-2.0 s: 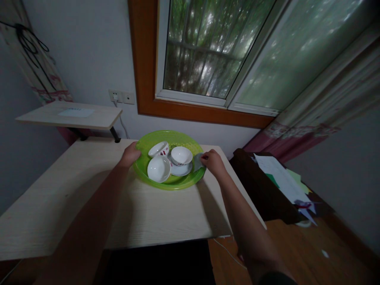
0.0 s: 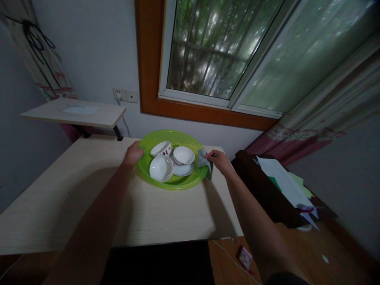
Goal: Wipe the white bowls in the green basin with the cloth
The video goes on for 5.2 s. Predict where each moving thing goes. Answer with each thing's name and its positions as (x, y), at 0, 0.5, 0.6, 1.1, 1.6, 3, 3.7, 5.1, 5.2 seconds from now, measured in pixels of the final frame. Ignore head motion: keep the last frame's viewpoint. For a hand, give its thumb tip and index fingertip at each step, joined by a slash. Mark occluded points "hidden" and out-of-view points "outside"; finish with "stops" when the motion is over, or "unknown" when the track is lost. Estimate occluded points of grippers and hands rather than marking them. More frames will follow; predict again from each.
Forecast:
grey cloth: (204, 162) (202, 153) (200, 149) (202, 162) (202, 157) (197, 152) stops
right hand: (204, 156)/(207, 158) (201, 148)/(204, 149) (200, 146)/(203, 147) (204, 157)/(206, 159) (203, 152)/(205, 154) (198, 151)/(201, 150) (198, 152)/(202, 151) (201, 153)/(201, 152) (201, 154)/(201, 153)

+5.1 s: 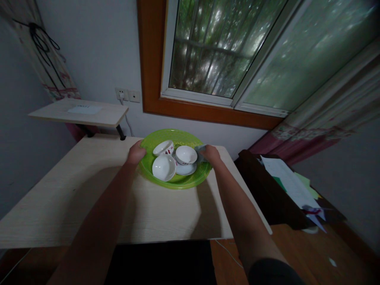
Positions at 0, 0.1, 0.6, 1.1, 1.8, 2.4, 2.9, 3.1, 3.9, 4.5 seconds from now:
grey cloth: (201, 154) (200, 154) (200, 154) (200, 154) (200, 153) (200, 152) (204, 160) (205, 163) (202, 148) (203, 149)
right hand: (203, 153)/(204, 152) (204, 153)/(203, 152) (202, 152)/(205, 151) (203, 152)/(205, 151) (203, 151)/(206, 151) (202, 151)/(205, 151) (204, 160)/(211, 145) (203, 160)/(204, 156) (201, 147)/(200, 148) (202, 151)/(199, 152)

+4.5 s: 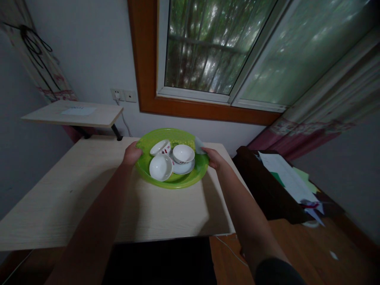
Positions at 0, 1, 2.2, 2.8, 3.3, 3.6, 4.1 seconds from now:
grey cloth: (199, 146) (199, 146) (202, 153) (201, 154) (203, 158) (200, 152) (203, 157)
right hand: (199, 149)/(196, 150) (199, 146)/(195, 147) (201, 150)/(201, 147) (200, 157)/(198, 152) (202, 160)/(200, 156) (200, 153)/(196, 152) (204, 162)/(202, 158)

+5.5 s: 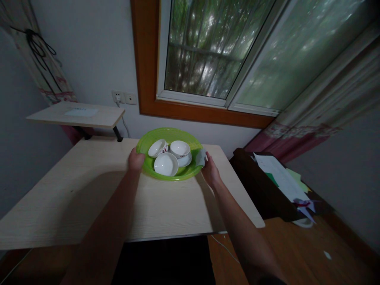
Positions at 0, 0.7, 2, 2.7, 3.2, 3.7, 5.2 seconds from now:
left hand: (145, 157)/(145, 148) (150, 160)/(145, 155) (154, 165)/(150, 154) (155, 165)/(147, 155) (156, 166)/(149, 155) (149, 156)/(145, 149) unknown
right hand: (207, 153)/(201, 151) (207, 159)/(202, 154) (209, 157)/(201, 156) (207, 157)/(204, 153) (208, 148)/(203, 148) (211, 152)/(205, 152) (204, 145)/(205, 147)

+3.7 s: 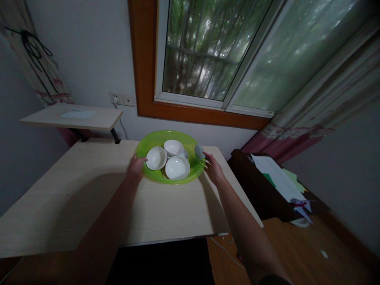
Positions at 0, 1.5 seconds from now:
right hand: (209, 153)/(204, 154) (203, 146)/(203, 148)

